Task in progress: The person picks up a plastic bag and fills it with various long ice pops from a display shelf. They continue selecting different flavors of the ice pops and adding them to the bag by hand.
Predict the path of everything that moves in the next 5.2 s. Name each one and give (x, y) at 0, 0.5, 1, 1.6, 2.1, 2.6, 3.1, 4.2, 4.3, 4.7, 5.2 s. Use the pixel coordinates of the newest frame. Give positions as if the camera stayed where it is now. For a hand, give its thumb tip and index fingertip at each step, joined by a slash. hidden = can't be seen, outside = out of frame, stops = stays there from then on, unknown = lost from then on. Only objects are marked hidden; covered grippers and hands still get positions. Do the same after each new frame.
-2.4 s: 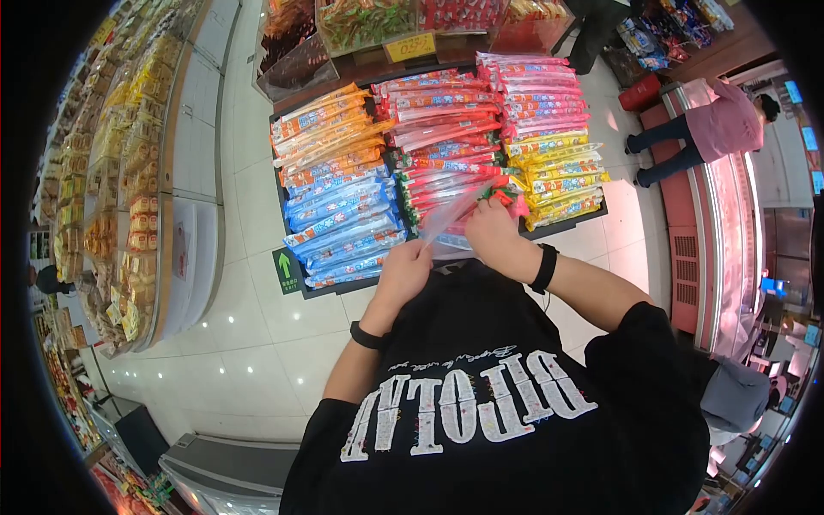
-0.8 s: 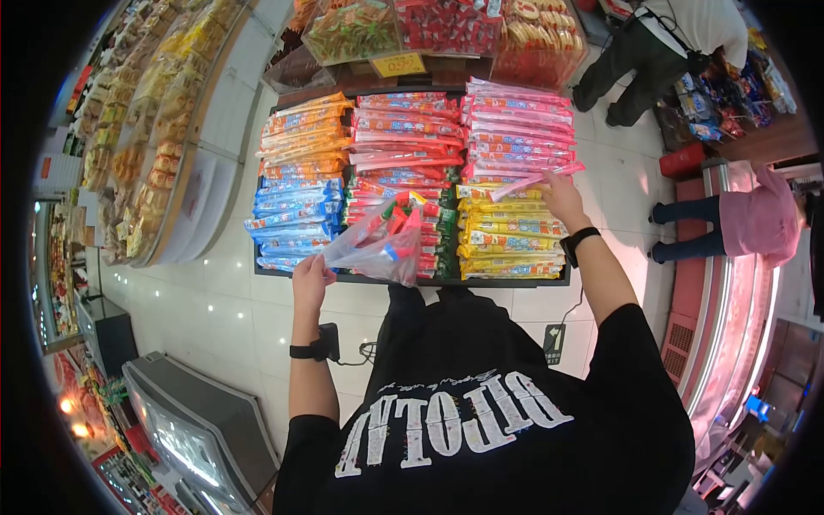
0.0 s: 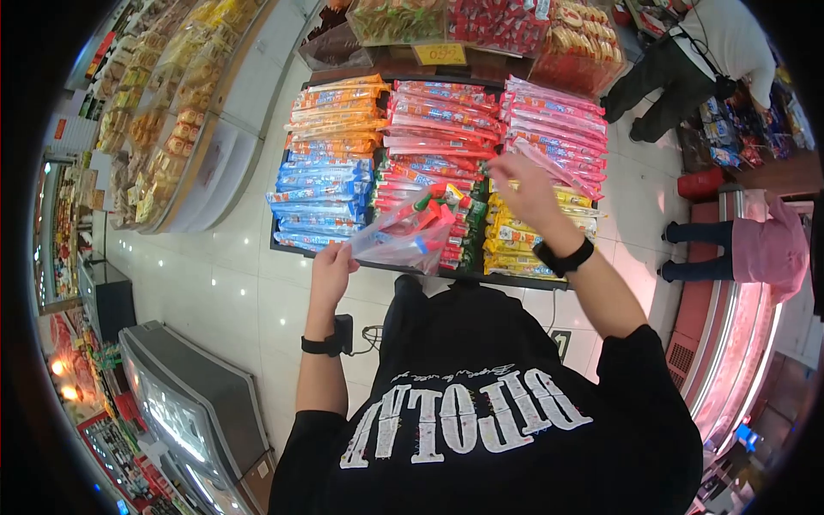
clear plastic bag: (406, 233) (378, 239) (374, 239) (384, 239) (392, 241) (393, 246) (391, 249) (392, 253) (392, 253) (389, 257) (387, 259)
red ice pop: hidden (383, 229) (403, 245) (488, 159) (439, 120) (415, 134) (415, 134) hidden hidden hidden hidden
red ice pop with green end: hidden hidden hidden hidden hidden hidden (396, 230) (440, 147) (425, 169) (416, 192) (409, 187)
blue ice pop: (402, 247) (383, 259) (373, 256) (381, 250) (391, 258) (394, 265) (396, 266) (388, 268) (387, 268) (387, 277) (386, 280)
left hand: (348, 245)/(354, 253) (347, 264)/(345, 273) (332, 255)/(331, 264) (332, 263)/(332, 274) (340, 270)/(345, 282) (349, 271)/(353, 283) (353, 274)/(359, 287) (339, 285)/(348, 296) (339, 285)/(347, 297) (339, 291)/(346, 303) (338, 291)/(344, 304)
right hand: (493, 175)/(491, 163) (405, 222)/(415, 211) (479, 274)/(478, 265) (596, 197)/(596, 185) (483, 128)/(481, 127) (412, 207)/(412, 200) (415, 228)/(416, 221) (527, 135)/(516, 142) (486, 151)/(480, 157) (465, 205)/(468, 200) (438, 197)/(448, 184)

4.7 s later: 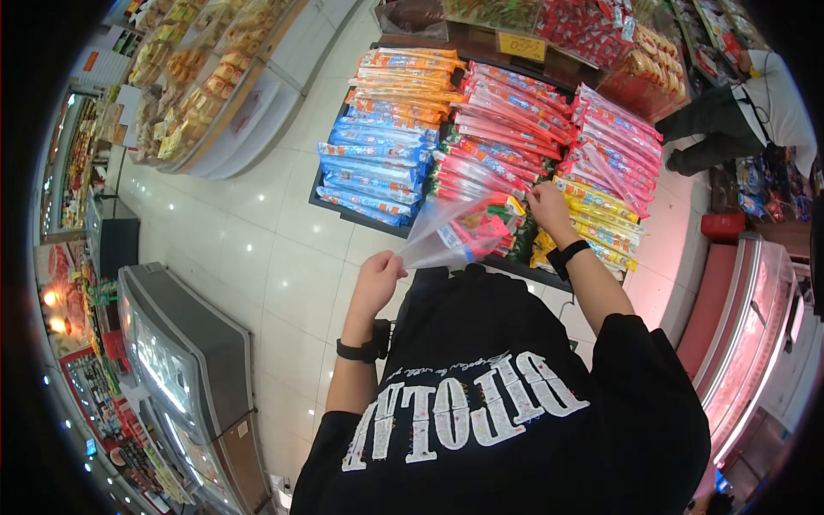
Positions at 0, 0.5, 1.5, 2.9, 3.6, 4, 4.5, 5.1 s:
clear plastic bag: (457, 230) (455, 232) (449, 227) (478, 279) (290, 347) (231, 337) (231, 322) (222, 280)
blue ice pop: (451, 251) (451, 254) hidden hidden (292, 350) (333, 246) (343, 187) (273, 201)
left hand: (398, 257)/(401, 270) (397, 257)/(400, 272) (414, 252)/(413, 266) (461, 292)/(451, 297) (266, 336)/(276, 346) (210, 342)/(218, 348) (207, 343)/(215, 349) (198, 302)/(205, 307)
right hand: (529, 195)/(533, 191) (505, 182)/(516, 172) (464, 245)/(460, 239) (468, 278)/(462, 262) (339, 344)/(343, 332) (373, 236)/(374, 230) (390, 200)/(392, 190) (262, 278)/(247, 254)

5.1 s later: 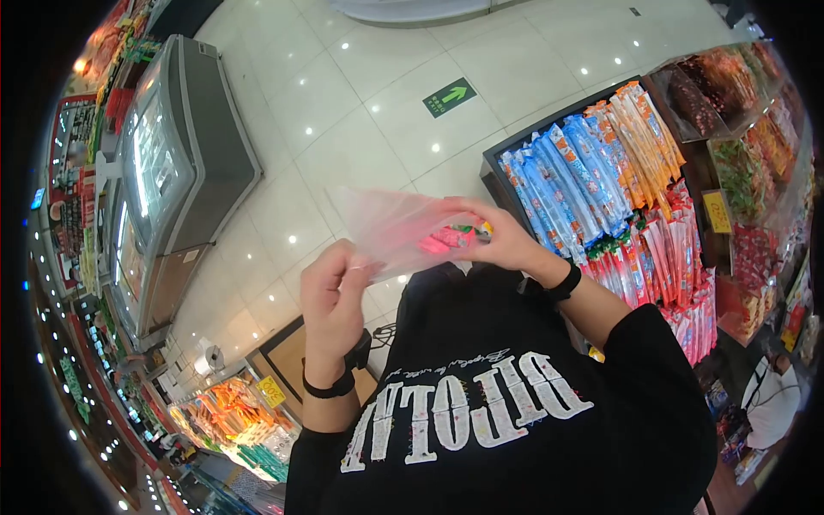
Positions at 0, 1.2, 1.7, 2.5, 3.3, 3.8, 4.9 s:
clear plastic bag: (406, 232) (263, 345) (345, 360) (520, 407) (522, 357) (543, 327) (562, 386)
pink ice pop: hidden (251, 316) (332, 326) (504, 373) (525, 340) (601, 402) (674, 335)
pink ice pop: hidden hidden hidden hidden (517, 370) (548, 366) (585, 425)
left hand: (362, 259)/(370, 272) (225, 374)/(240, 334) (281, 368)/(305, 332) (476, 420)/(511, 392) (497, 357)/(520, 329) (515, 321)/(534, 309) (540, 398)/(554, 381)
right hand: (456, 262)/(444, 205) (330, 400)/(322, 363) (435, 460)/(428, 456) (539, 462)/(538, 452) (505, 423)/(517, 395) (624, 440)/(621, 432) (672, 364)/(685, 356)

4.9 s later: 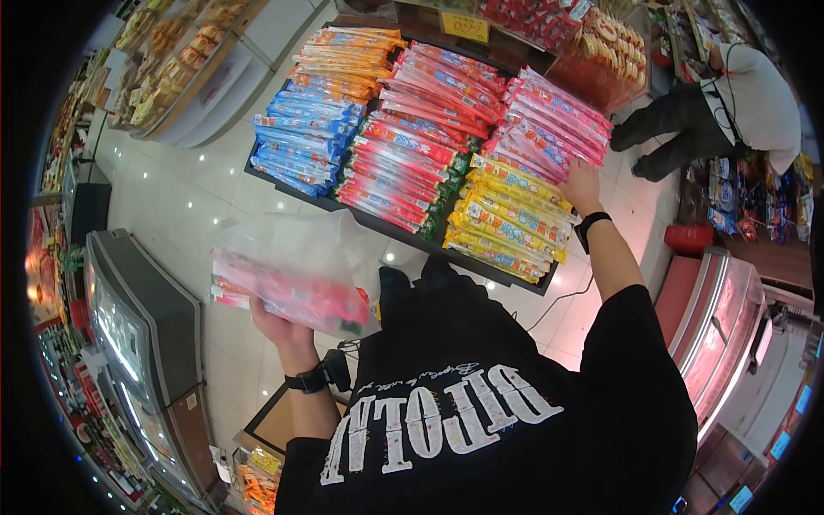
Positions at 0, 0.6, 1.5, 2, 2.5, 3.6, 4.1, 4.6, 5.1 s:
clear plastic bag: (296, 270) (325, 263) (299, 255) (301, 264) (312, 261) (313, 256) (243, 275) (224, 272) (229, 242)
pink ice pop: (290, 283) (308, 278) (514, 165) (559, 141) (553, 140) (512, 166) hidden hidden hidden
red ice pop: hidden hidden (293, 266) (295, 272) (308, 266) (342, 248) (428, 163) (464, 102) (460, 81)
left hand: (255, 286)/(266, 266) (276, 278)/(288, 251) (257, 284)/(264, 259) (259, 292)/(265, 263) (259, 290)/(269, 255) (265, 279)/(274, 249) (213, 285)/(220, 275) (197, 283)/(205, 273) (198, 246)/(206, 240)
right hand: (564, 181)/(571, 161) (454, 243)/(446, 238) (583, 184)/(578, 176) (597, 164)/(599, 154) (586, 171)/(597, 157) (398, 268)/(391, 263) (468, 200)/(460, 211) (485, 137)/(486, 144) (486, 94)/(489, 87)

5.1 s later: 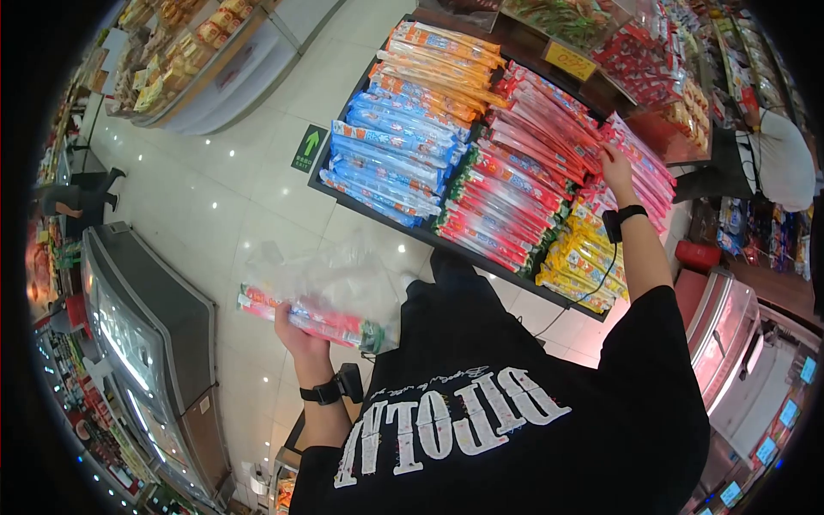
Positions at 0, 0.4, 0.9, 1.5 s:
clear plastic bag: (328, 294) (334, 272) (283, 264) (216, 261)
left hand: (285, 300)/(293, 290) (291, 277)/(299, 271) (241, 262)/(253, 255) (184, 265)/(198, 234)
right hand: (600, 150)/(600, 142) (592, 166)/(595, 156) (562, 180)/(572, 165) (248, 309)/(247, 300)

